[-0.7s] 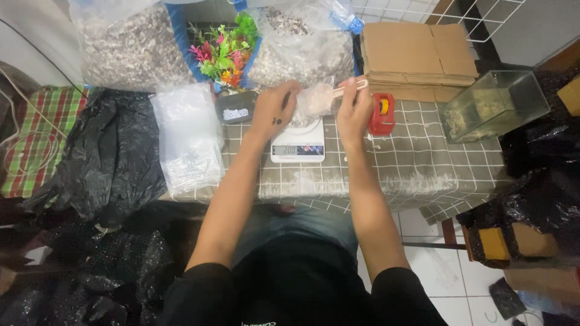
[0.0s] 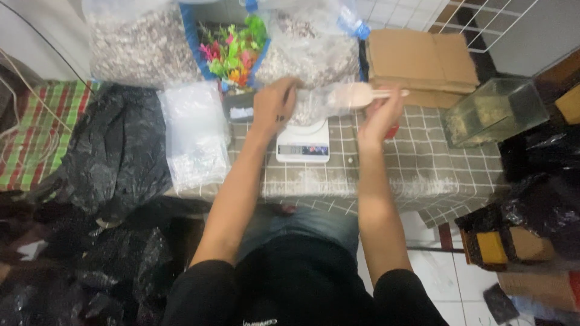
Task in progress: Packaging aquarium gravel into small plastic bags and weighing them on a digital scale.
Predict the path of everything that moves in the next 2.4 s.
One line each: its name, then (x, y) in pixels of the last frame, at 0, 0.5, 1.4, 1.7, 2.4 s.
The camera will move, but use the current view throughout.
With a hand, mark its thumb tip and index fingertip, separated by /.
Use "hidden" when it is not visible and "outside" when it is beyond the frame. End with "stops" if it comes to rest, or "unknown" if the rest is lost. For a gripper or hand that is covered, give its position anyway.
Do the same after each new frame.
pale pink plastic scoop: (362, 95) (397, 78) (383, 76) (387, 96) (378, 86)
left hand: (293, 87)/(300, 83) (253, 69)/(263, 60) (261, 69)/(270, 68) (291, 82)/(299, 72) (302, 94)/(315, 74)
right hand: (396, 85)/(389, 89) (441, 68)/(433, 74) (406, 83)/(399, 78) (434, 98)/(412, 94) (417, 92)/(400, 86)

